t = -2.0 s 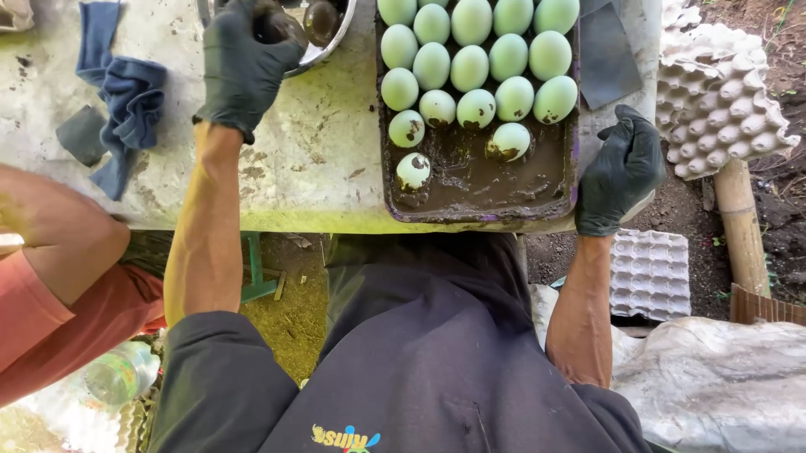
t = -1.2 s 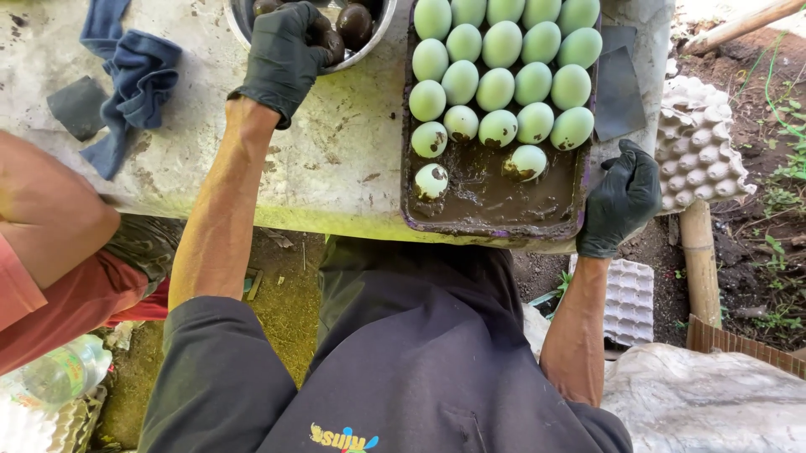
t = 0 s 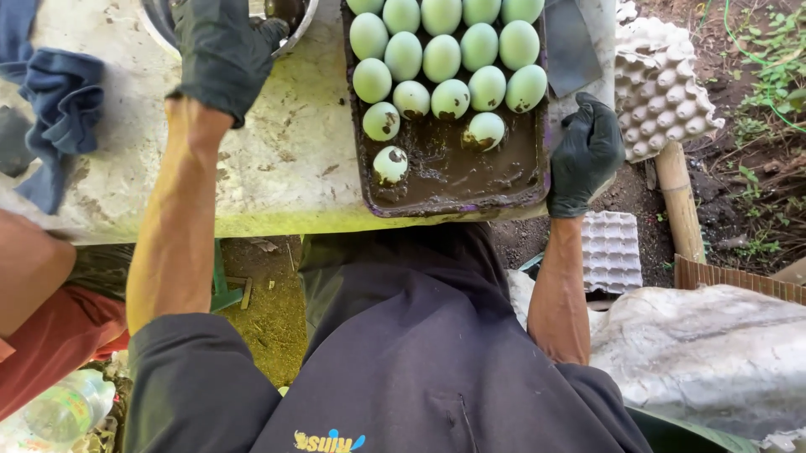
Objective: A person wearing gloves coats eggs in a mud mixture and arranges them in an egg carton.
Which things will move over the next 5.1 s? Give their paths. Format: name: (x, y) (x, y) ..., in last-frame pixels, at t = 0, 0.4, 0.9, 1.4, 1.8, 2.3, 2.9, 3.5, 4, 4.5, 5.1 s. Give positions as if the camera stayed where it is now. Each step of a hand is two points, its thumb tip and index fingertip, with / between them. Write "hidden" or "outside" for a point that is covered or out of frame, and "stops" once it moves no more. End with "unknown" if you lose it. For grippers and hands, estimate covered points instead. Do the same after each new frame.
mud-smeared pale green egg: (390, 164) (390, 164) (392, 164) (391, 171) (391, 172) (426, 155) (432, 149) (432, 154) (432, 161) (428, 167) (420, 147)
left hand: (287, 22)/(280, 10) (391, 125)/(394, 105) (354, 167)/(394, 140) (383, 154)/(380, 167) (387, 159)/(381, 167) (418, 130)/(418, 144) (408, 117)/(409, 130) (430, 130)/(400, 139) (424, 176)/(413, 147) (402, 164)/(412, 151) (429, 173)/(415, 113)

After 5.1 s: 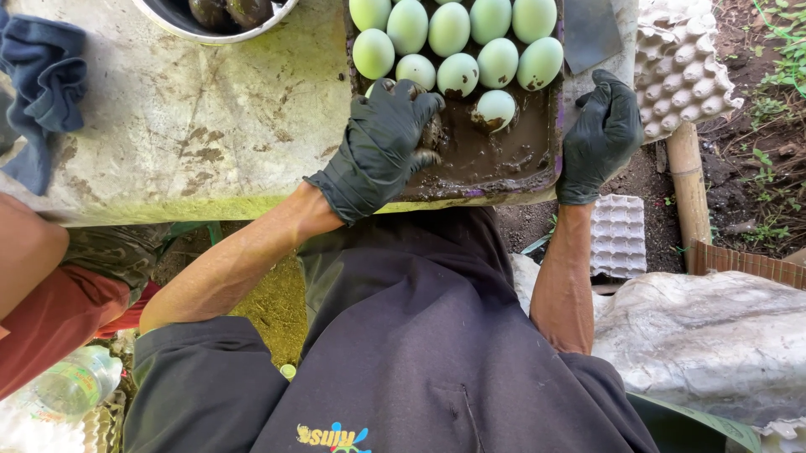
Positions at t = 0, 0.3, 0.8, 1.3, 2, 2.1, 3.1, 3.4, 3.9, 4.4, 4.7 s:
mud-smeared pale green egg: (431, 132) (431, 132) (436, 143) (437, 147) (434, 141) (435, 141) (436, 145) stops
left hand: (440, 160)/(427, 97) (410, 130)/(428, 93) (430, 160)/(435, 112) (427, 177)/(438, 120) (453, 162)/(434, 99) (457, 157)/(438, 95) (444, 174)/(432, 111) (442, 177)/(432, 114) (440, 181)/(434, 120) (446, 169)/(432, 107) (444, 178)/(437, 123)

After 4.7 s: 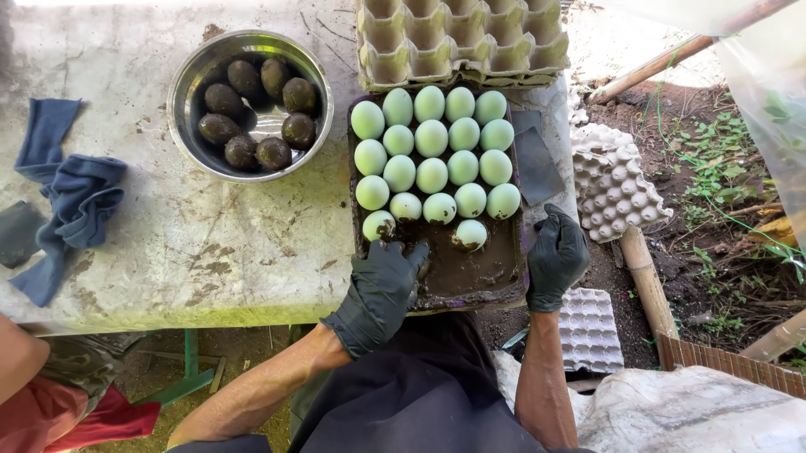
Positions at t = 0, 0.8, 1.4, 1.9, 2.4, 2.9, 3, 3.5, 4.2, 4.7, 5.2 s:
mud-smeared pale green egg: (421, 267) (420, 259) (421, 268) (423, 268) (421, 268) (448, 242) (459, 232) (462, 218) (459, 210) (451, 203) (446, 212)
left hand: (430, 290)/(423, 244) (418, 262)/(413, 224) (429, 287)/(424, 237) (427, 289)/(425, 239) (413, 297)/(426, 251) (456, 262)/(458, 200) (480, 245)/(479, 188) (455, 221)/(479, 188) (456, 189)/(468, 166) (460, 205)/(453, 168) (444, 201)/(449, 169)

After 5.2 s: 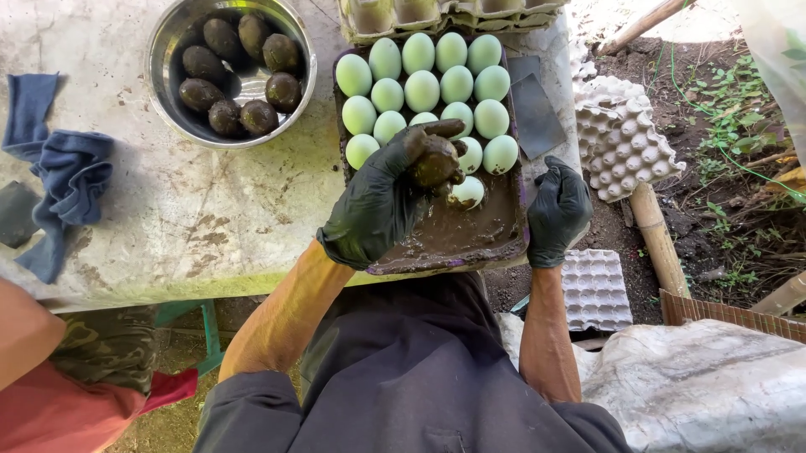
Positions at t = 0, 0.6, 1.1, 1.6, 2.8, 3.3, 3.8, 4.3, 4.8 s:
mud-smeared pale green egg: (433, 162) (433, 158) (430, 159) (444, 176) (443, 191) (433, 189) (436, 192) (428, 161) (423, 169)
left hand: (429, 150)/(435, 116) (460, 169)/(448, 117) (460, 179)/(437, 94) (474, 187)/(460, 127) (454, 184)/(456, 142) (431, 165)/(445, 137) (444, 186)/(447, 143) (414, 154)/(425, 107) (450, 175)/(432, 112)

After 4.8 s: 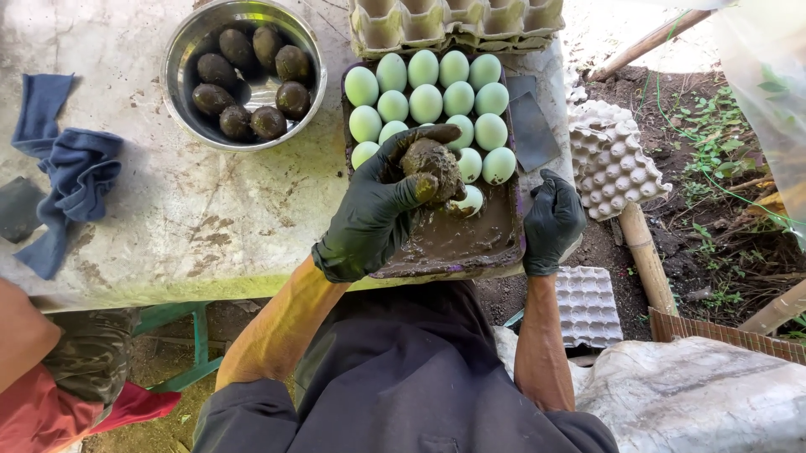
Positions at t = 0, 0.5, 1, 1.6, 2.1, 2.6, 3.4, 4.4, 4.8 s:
mud-smeared pale green egg: (432, 170) (435, 155) (442, 167) (415, 176) (418, 172) (424, 182) (429, 190) (397, 168) (242, 87)
left hand: (458, 174)/(441, 118) (473, 183)/(438, 108) (449, 154)/(437, 111) (437, 163)/(431, 127) (453, 177)/(433, 133) (468, 195)/(443, 136) (445, 179)/(444, 154) (408, 164)/(396, 125) (264, 88)/(248, 67)

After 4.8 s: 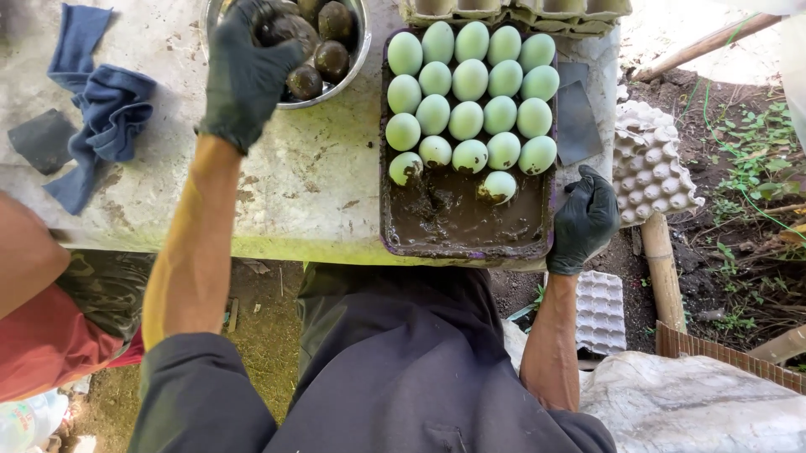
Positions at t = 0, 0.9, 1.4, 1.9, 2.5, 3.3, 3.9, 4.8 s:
mud-smeared pale green egg: (497, 187) (497, 187) (497, 187) (497, 187) (497, 187) (508, 185) (474, 206) (471, 206)
left hand: (311, 41)/(297, 16) (291, 44)/(301, 26) (280, 40)/(312, 34) (287, 36)/(308, 28) (394, 81)/(406, 70) (512, 200)/(531, 176) (474, 219)/(494, 182) (482, 205)/(477, 168)

